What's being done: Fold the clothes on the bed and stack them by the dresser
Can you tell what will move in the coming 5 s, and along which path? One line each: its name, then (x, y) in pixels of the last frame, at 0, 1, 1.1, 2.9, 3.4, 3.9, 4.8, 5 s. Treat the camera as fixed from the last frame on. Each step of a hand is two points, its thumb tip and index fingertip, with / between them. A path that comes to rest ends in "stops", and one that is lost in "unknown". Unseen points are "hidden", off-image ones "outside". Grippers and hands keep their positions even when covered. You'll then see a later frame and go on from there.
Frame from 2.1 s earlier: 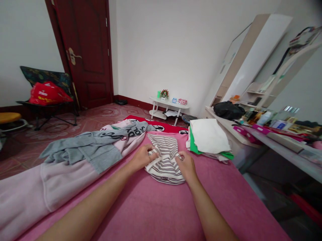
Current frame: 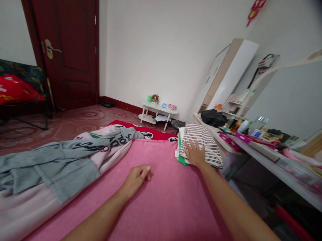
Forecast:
gray long-sleeve shirt: (60, 163) (60, 163) (50, 163) (162, 188) (170, 181) (163, 167) (153, 175) (161, 180)
left hand: (150, 166)/(152, 176) (92, 150)/(93, 139) (90, 151)/(90, 141) (147, 192)/(148, 154) (121, 137)/(117, 130) (91, 138)/(85, 132) (129, 172)/(128, 155) (119, 168)/(124, 166)
right hand: (185, 149)/(185, 143) (164, 177)/(168, 167) (164, 177)/(168, 167) (190, 166)/(183, 158) (214, 166)/(205, 156) (227, 165)/(227, 163) (184, 170)/(178, 165) (202, 163)/(198, 152)

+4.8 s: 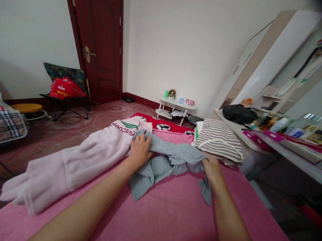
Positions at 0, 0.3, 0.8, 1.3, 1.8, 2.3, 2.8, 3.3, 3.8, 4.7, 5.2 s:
gray long-sleeve shirt: (171, 158) (179, 161) (153, 186) (197, 181) (200, 161) (163, 161) (163, 158) (158, 156) (166, 153) (168, 154) (163, 186)
left hand: (152, 153)/(151, 139) (145, 148)/(148, 147) unknown
right hand: (200, 157)/(195, 153) (218, 149)/(215, 140) (165, 173)/(175, 141) (245, 152)/(248, 150) (265, 153)/(294, 148) (214, 151)/(211, 138) (184, 159)/(184, 161) (171, 188)/(168, 167) (169, 184)/(168, 168) unknown

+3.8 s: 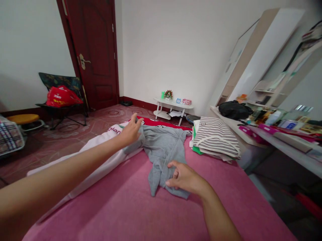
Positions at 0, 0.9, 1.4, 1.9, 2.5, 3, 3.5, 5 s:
gray long-sleeve shirt: (164, 153) (166, 153) (161, 185) (150, 188) (154, 182) (154, 178) (162, 170) (160, 178)
left hand: (141, 132)/(145, 123) (127, 145)/(128, 144) unknown

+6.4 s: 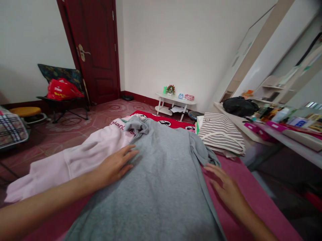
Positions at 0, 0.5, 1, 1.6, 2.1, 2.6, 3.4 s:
gray long-sleeve shirt: (161, 177) (159, 188) (161, 181) (169, 168) (168, 165) (167, 162) (161, 173)
left hand: (131, 164)/(140, 153) (111, 188)/(119, 180) unknown
right hand: (209, 178)/(202, 169) (218, 230)/(206, 225) (216, 216)/(204, 215) (209, 155)/(209, 149) unknown

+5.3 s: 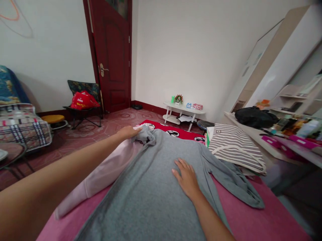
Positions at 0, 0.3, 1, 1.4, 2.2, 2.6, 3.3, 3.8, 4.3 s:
gray long-sleeve shirt: (161, 182) (161, 184) (161, 191) (159, 189) (171, 186) (179, 176) (180, 178) (180, 178) (184, 192)
right hand: (174, 170)/(175, 161) (178, 168)/(176, 164) (173, 176)/(168, 175) (169, 158)/(172, 154) (186, 144)/(188, 137) (191, 150)/(193, 144) (172, 146)/(169, 143) (160, 140)/(161, 136) (182, 157)/(179, 156)

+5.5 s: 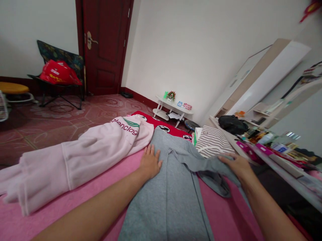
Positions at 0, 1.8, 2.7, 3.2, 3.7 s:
gray long-sleeve shirt: hidden (169, 176) (178, 175) (175, 179) (173, 182)
left hand: (162, 160)/(160, 150) (161, 127)/(160, 127) (171, 175)/(168, 160) stops

